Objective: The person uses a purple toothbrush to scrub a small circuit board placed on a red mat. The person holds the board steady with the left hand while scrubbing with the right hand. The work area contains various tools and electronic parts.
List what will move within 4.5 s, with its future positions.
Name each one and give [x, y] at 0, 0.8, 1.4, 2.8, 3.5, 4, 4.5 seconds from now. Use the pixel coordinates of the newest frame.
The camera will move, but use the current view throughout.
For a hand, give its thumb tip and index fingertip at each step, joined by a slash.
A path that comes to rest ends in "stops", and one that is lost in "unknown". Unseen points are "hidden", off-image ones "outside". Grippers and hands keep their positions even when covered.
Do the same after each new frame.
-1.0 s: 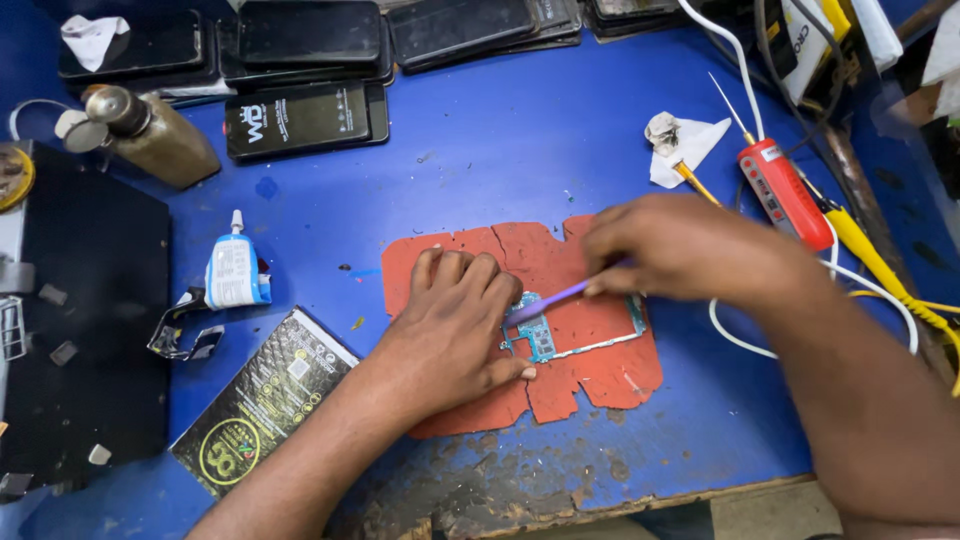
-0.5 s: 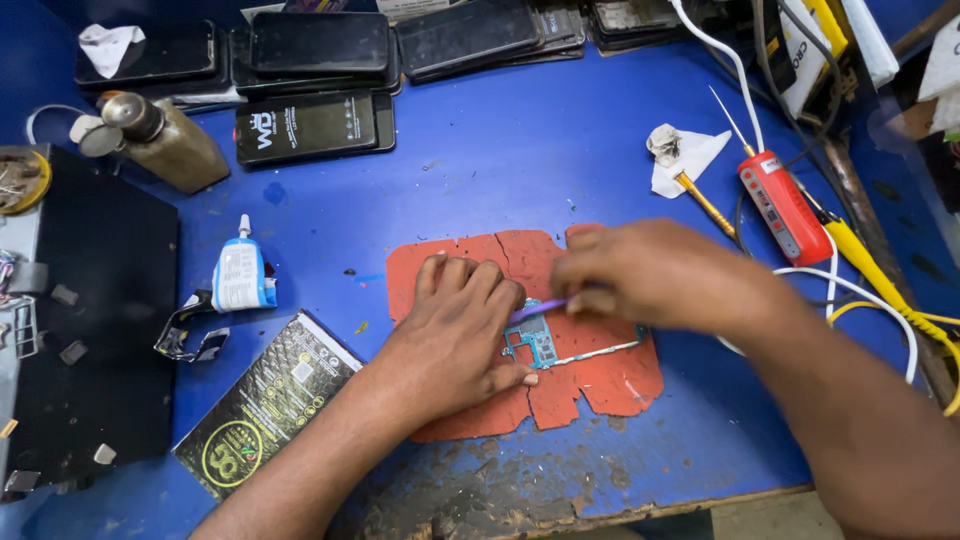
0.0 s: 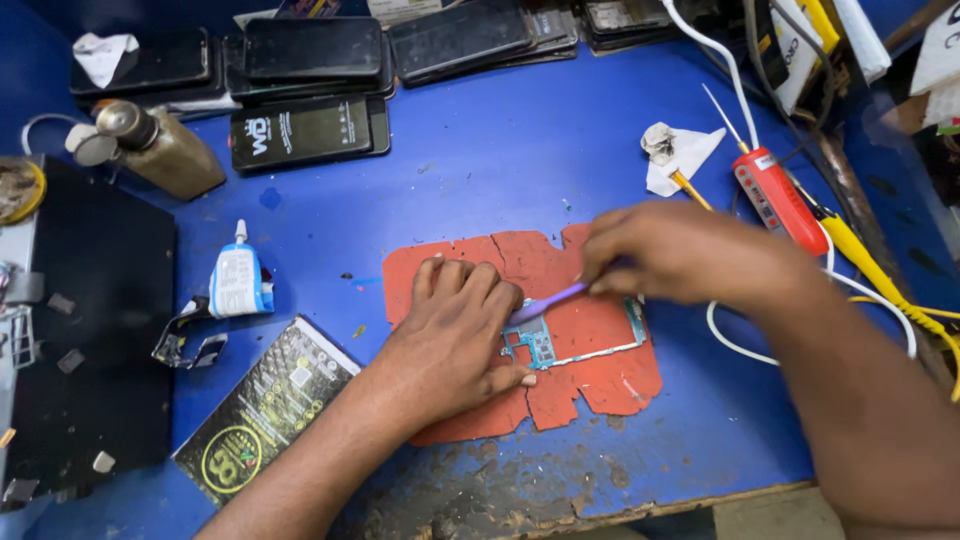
purple toothbrush: [570, 293] [552, 306] [564, 305] [577, 260] [550, 320] [569, 290] [560, 316]
left hand: [529, 387]/[510, 304] [524, 383]/[511, 297] [531, 385]/[513, 298] [518, 384]/[509, 301] [508, 367]/[532, 301] stops
right hand: [594, 305]/[579, 297] [587, 310]/[570, 293] [595, 305]/[578, 295] [619, 260]/[612, 239] [566, 286]/[574, 268] [580, 273]/[572, 257] [594, 285]/[581, 274]

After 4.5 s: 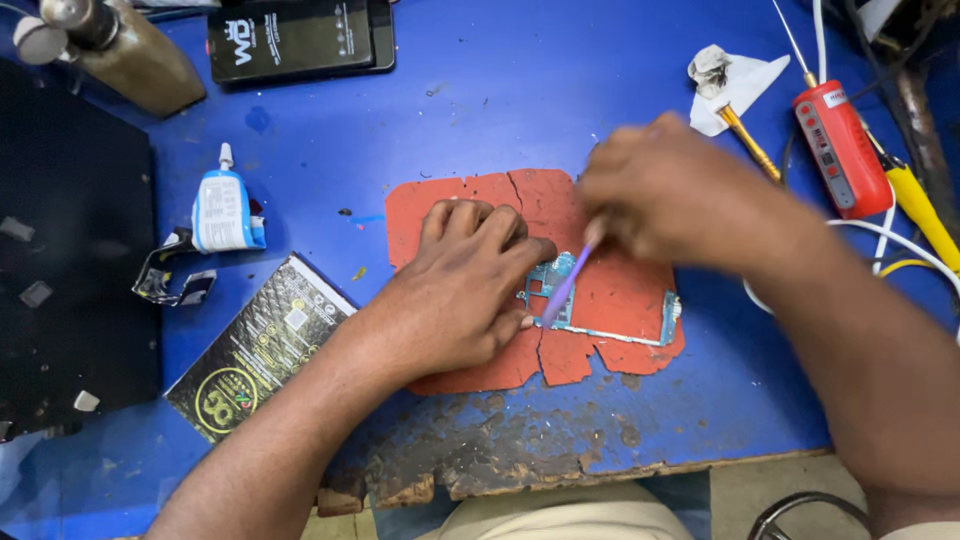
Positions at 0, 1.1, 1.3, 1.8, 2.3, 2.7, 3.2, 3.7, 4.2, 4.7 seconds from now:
purple toothbrush: [579, 266] [573, 287] [596, 245] [581, 255] [574, 252] [586, 240] [571, 250] [596, 229] [573, 252] [597, 228]
left hand: [515, 312]/[550, 251] [512, 313]/[549, 248] [511, 316]/[548, 253] [512, 316]/[548, 248] [525, 324]/[543, 250] stops
right hand: [620, 233]/[608, 220] [597, 255]/[600, 239] [610, 220]/[596, 201] [608, 229]/[603, 218] [609, 233]/[614, 200] [599, 241]/[602, 198] [584, 246]/[609, 200] [592, 236]/[627, 200] [581, 243]/[615, 203] [611, 223]/[638, 189]

